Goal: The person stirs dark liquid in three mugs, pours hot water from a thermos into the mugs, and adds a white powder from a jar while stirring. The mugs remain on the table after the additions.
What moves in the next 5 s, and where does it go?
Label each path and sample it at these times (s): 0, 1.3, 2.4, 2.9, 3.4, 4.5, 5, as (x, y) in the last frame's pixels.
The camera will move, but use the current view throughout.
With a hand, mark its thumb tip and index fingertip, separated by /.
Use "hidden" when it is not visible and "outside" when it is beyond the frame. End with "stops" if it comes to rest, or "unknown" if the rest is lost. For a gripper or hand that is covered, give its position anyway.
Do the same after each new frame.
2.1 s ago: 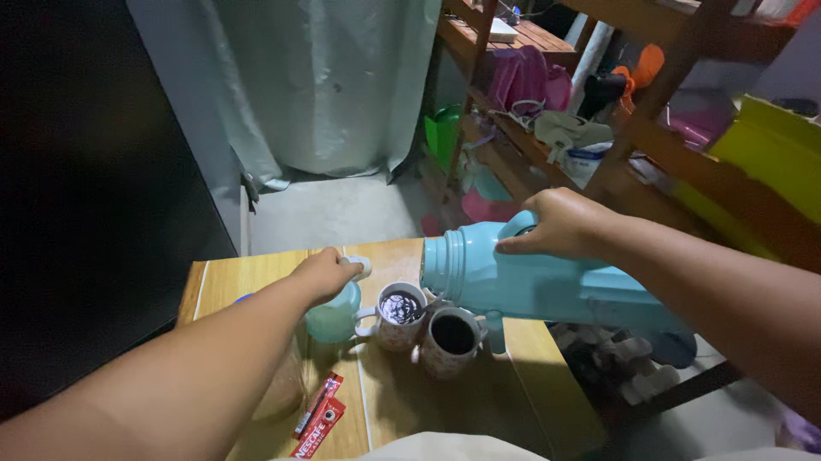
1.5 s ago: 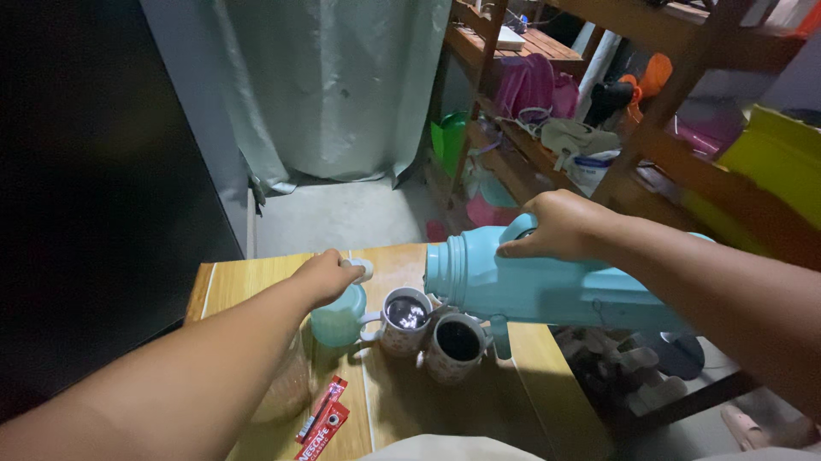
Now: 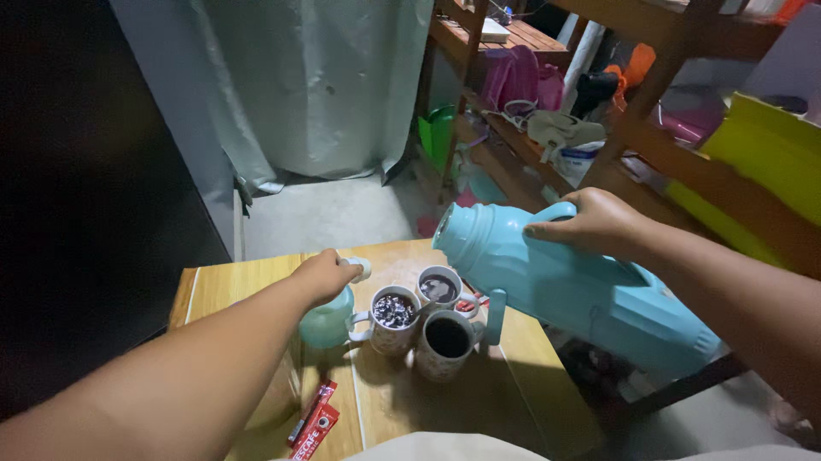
turquoise thermos flask: (577, 284) (587, 300) (548, 281) (532, 294) (538, 289) (536, 277) (534, 280)
white thermos stopper: (358, 269) (362, 269) (437, 167) (534, 171) (549, 176) (524, 178) (524, 178)
translucent turquoise thermos cap: (326, 320) (326, 320) (326, 320) hidden hidden (333, 318) (336, 270)
left hand: (360, 270)/(337, 266) (364, 272)/(342, 269) (433, 158)/(438, 160) (554, 172)/(563, 141) (551, 178)/(572, 151) (345, 327)/(333, 269) (347, 275)/(313, 235)
right hand: (532, 237)/(554, 235) (524, 262)/(552, 246) (616, 219)/(612, 241) (617, 242)/(603, 259) (613, 237)/(593, 249) (617, 223)/(602, 234) (606, 221)/(588, 228)

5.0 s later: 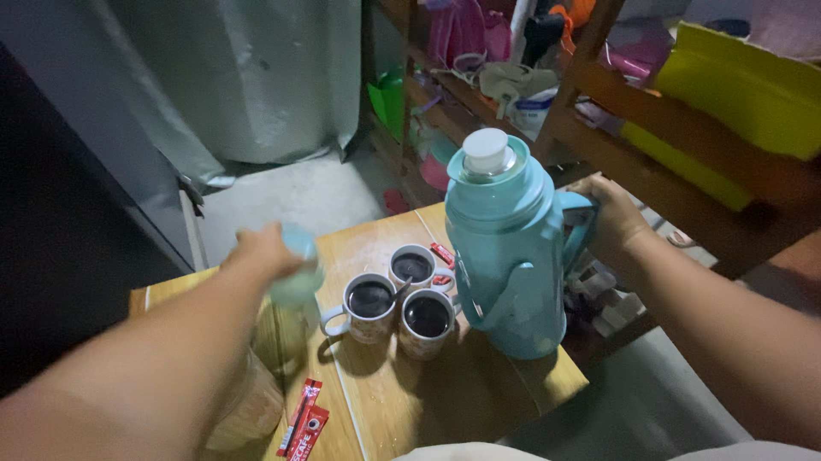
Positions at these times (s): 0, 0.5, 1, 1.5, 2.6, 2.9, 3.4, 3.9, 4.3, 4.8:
turquoise thermos flask: (508, 254) (500, 265) (482, 276) (484, 277) (360, 115) (266, 159) (259, 210) (233, 220) (199, 221) (210, 208)
translucent turquoise thermos cap: (295, 265) (424, 113) (477, 149) (484, 154) outside outside (231, 81) (200, 95) (150, 97) (150, 92)
left hand: (316, 266)/(277, 227) (445, 94)/(398, 49) (495, 145)/(477, 82) (503, 145)/(494, 83) (241, 54)/(299, 95) (180, 107)/(235, 141) (192, 170)/(242, 184) (189, 191)/(217, 201) (178, 219)/(196, 213) (198, 207)/(210, 205)
right hand: (576, 187)/(559, 195) (573, 200)/(556, 206) (554, 197)/(541, 210) (549, 193)/(547, 213) (450, 55)/(441, 68) (367, 102)/(361, 113) (356, 170)/(351, 179) (325, 215)/(319, 209) (300, 215)/(292, 196) (312, 190)/(307, 183)

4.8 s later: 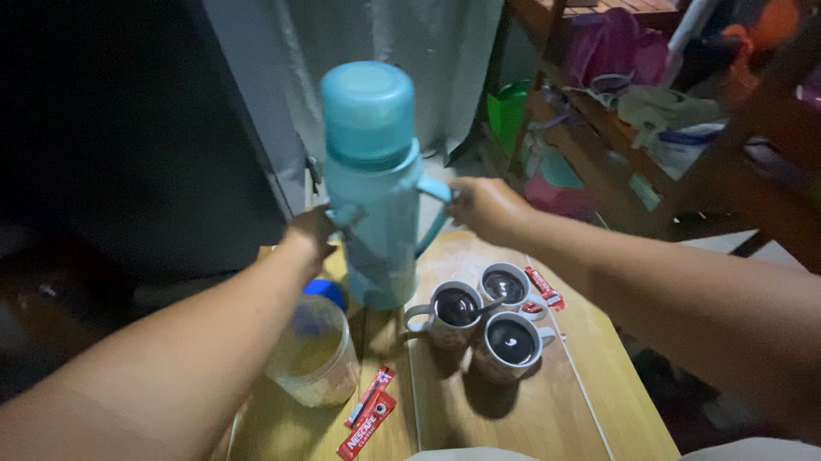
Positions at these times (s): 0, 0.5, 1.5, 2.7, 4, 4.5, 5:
turquoise thermos flask: (376, 220) (372, 225) (351, 232) stops
translucent turquoise thermos cap: (368, 111) (359, 118) (333, 122) stops
metal spoon: (489, 306) (489, 306) (465, 295) (534, 317) (530, 296) (506, 294) (544, 298)
left hand: (334, 208)/(341, 207) (342, 235)/(335, 247) (425, 333)/(406, 307) (440, 344)/(409, 284) (443, 351)/(418, 287) stops
right hand: (447, 212)/(441, 203) (454, 212)/(445, 184) (473, 300)/(461, 295) (565, 308)/(555, 300) (555, 294)/(548, 286) (518, 299)/(513, 299) (540, 289)/(533, 286)

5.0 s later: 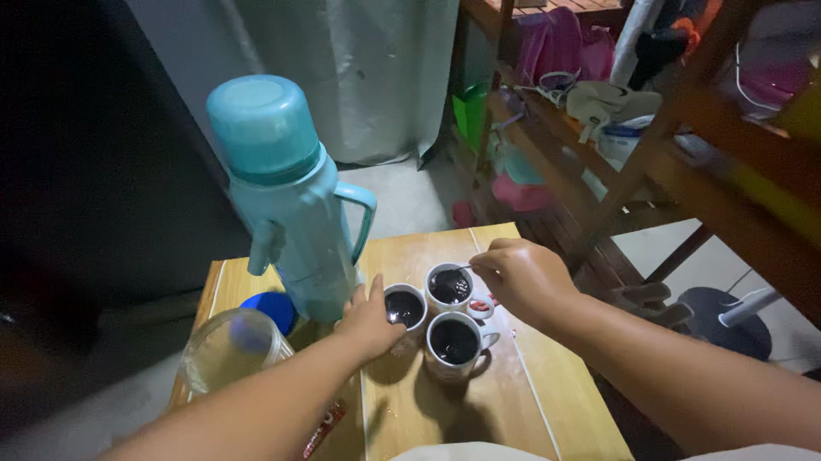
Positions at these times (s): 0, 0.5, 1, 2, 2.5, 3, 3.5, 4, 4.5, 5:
metal spoon: (460, 269) (488, 254) (347, 264) (298, 332) (314, 304) (301, 297) (300, 293) (302, 293) (316, 291) (402, 262)
left hand: (402, 332)/(375, 274) (389, 292)/(358, 244) (243, 248)/(249, 248) (290, 275)/(311, 291) (277, 268)/(299, 288) (261, 261)/(289, 280) (241, 257)/(271, 275) (253, 265)/(274, 278) (248, 264)/(270, 277) (253, 268)/(263, 282)
right hand: (480, 269)/(475, 267) (538, 237)/(531, 240) (417, 239)/(402, 245) (306, 311)/(314, 316) (355, 267)/(354, 277) (345, 266)/(345, 271) (344, 268)/(341, 273) (350, 264)/(347, 268) (377, 263)/(368, 267) (438, 249)/(437, 243)

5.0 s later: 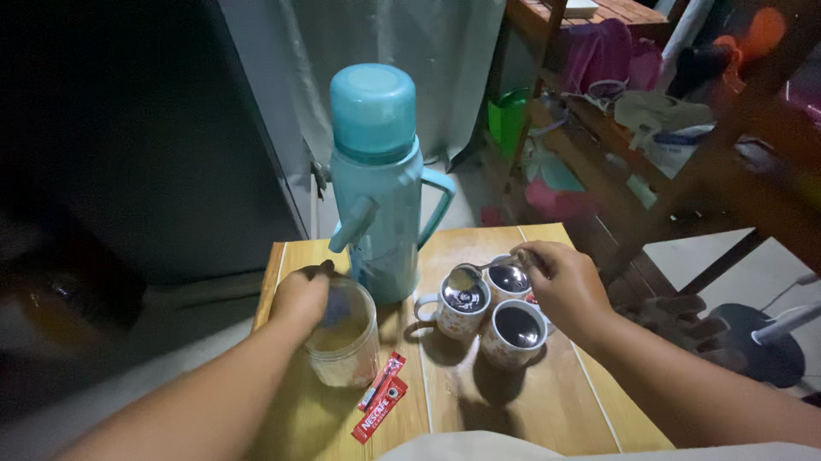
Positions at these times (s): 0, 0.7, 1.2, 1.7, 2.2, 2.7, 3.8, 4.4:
metal spoon: (485, 268) (414, 268) (369, 323) (394, 283) (530, 282) (554, 311) hidden (475, 251)
left hand: (329, 264)/(333, 278) (301, 254)/(331, 271) (333, 257)/(361, 273) (334, 249)/(359, 264) (418, 256)/(418, 264) (457, 286)/(454, 293) (343, 276)/(354, 283) (382, 237)/(386, 249)
right hand: (525, 256)/(521, 251) (484, 248)/(471, 254) (373, 314)/(379, 316) (444, 235)/(436, 246) (588, 240)/(575, 247) (606, 305)/(592, 301) (398, 297)/(407, 298) (534, 203)/(543, 219)

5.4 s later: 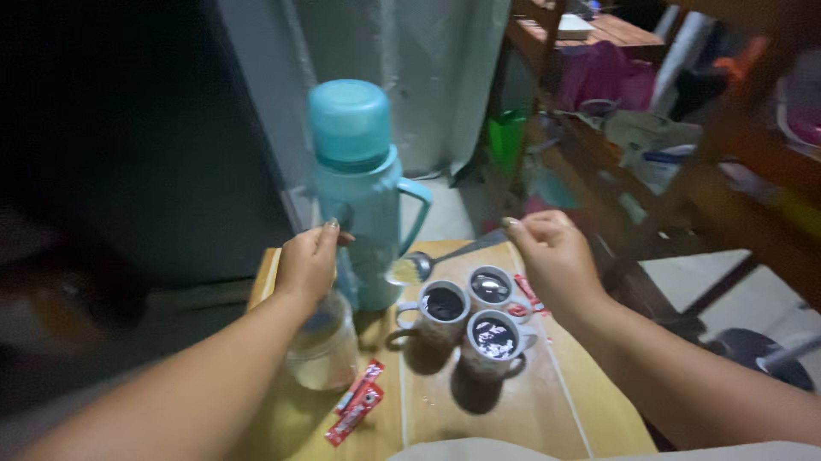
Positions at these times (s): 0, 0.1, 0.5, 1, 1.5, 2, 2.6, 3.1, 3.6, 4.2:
metal spoon: (443, 257) (387, 277) (362, 317) (381, 284) (518, 278) (495, 323) stops
left hand: (334, 227)/(345, 243) (315, 234)/(328, 247) (316, 262)/(330, 271) (331, 251)/(338, 257) (412, 289)/(407, 277) (428, 336)/(410, 294) (429, 349)/(402, 300) (429, 349)/(402, 300) (429, 341)/(408, 287) (425, 342)/(406, 288)
right hand: (511, 227)/(516, 246) (440, 245)/(447, 257) (364, 306)/(366, 302) (419, 241)/(426, 247) (552, 251)/(558, 254) (506, 330)/(499, 320) (500, 320)/(501, 315) (500, 326)/(499, 321) (502, 323)/(502, 320) (506, 319)/(503, 315)

